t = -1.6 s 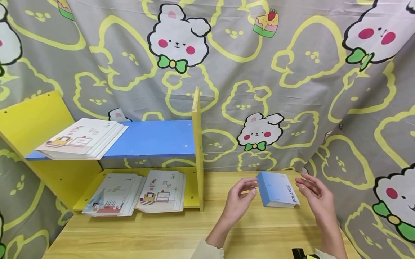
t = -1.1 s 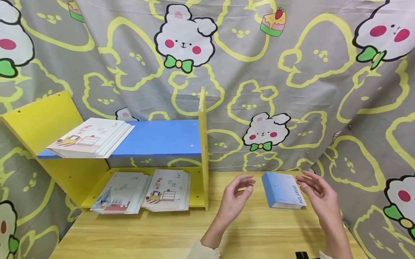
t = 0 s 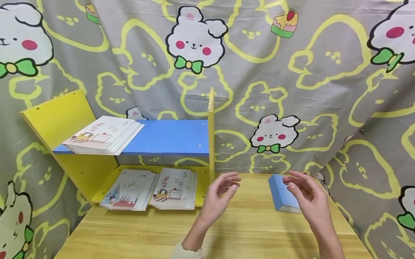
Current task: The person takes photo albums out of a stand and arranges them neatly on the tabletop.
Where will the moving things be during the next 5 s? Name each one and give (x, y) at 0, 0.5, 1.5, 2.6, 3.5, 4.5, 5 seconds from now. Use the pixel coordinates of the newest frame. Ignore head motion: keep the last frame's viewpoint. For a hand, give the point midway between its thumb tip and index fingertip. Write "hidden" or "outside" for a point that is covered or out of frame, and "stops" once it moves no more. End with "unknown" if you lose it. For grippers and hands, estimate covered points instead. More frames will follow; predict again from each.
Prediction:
left hand: (239, 181) (231, 182) (204, 181) (174, 176) (146, 173) (119, 172) (108, 167)
right hand: (290, 180) (275, 176) (246, 176) (218, 179) (190, 177) (160, 172) (149, 170)

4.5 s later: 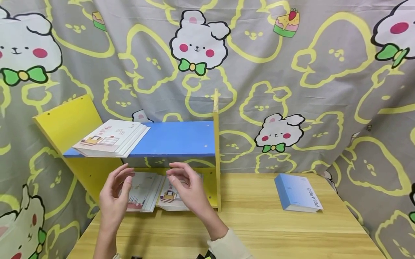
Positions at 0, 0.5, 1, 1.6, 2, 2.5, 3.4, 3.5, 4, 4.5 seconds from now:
left hand: (127, 173) (117, 169) (105, 167) (90, 164) (83, 160) (78, 156) (75, 148) (75, 147) (77, 145) (80, 143)
right hand: (167, 172) (157, 171) (148, 167) (137, 165) (131, 161) (127, 159) (122, 152) stops

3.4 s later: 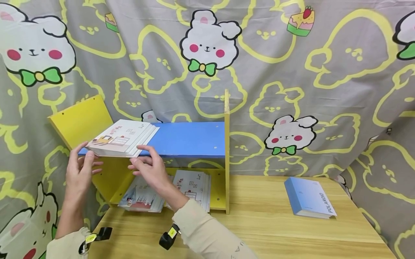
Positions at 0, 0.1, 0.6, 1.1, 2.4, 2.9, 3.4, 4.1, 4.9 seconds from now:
stack of white illustrated photo albums: (123, 137) (123, 137) (123, 137) (123, 137) (121, 141) (120, 142) (119, 145) (121, 149) (123, 154)
left hand: (87, 148) (87, 147) (89, 145) (92, 142) (88, 149) (88, 154) (89, 161) (95, 168) (95, 174)
right hand: (132, 153) (132, 152) (131, 150) (132, 150) (131, 158) (134, 163) (130, 163) (136, 166) (144, 172)

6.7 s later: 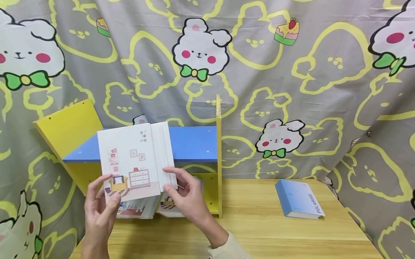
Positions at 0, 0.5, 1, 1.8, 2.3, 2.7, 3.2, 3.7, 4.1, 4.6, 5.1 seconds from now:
stack of white illustrated photo albums: (137, 161) (142, 163) (151, 163) (163, 165) (172, 166) (179, 166) (188, 166) (202, 163) (209, 163) (218, 163) (228, 160)
left hand: (111, 186) (117, 188) (126, 188) (139, 189) (147, 190) (154, 190) (165, 188) (178, 186) (186, 185) (195, 184) (206, 183)
right hand: (162, 179) (169, 181) (179, 182) (192, 185) (201, 187) (207, 188) (216, 187) (229, 186) (236, 186) (245, 185) (256, 183)

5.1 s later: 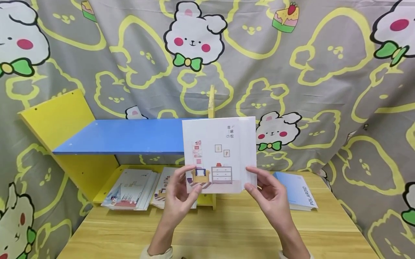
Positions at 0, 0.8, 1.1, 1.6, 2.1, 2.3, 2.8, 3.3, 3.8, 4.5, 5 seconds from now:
stack of white illustrated photo albums: (220, 155) (236, 152) (242, 151) (252, 151) (259, 150) (258, 151) (256, 149) stops
left hand: (197, 177) (213, 174) (218, 174) (228, 174) (233, 172) stops
right hand: (248, 178) (265, 176) (270, 176) (280, 175) (288, 174) (288, 175) (285, 173) (286, 173) (284, 173) stops

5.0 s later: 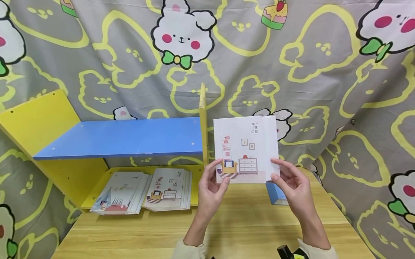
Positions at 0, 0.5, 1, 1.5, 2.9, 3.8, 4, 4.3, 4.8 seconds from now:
stack of white illustrated photo albums: (246, 150) (246, 151) (245, 152) (245, 152) (244, 157) (244, 159) stops
right hand: (274, 169) (273, 169) (273, 169) (271, 169) (269, 171) (268, 172) stops

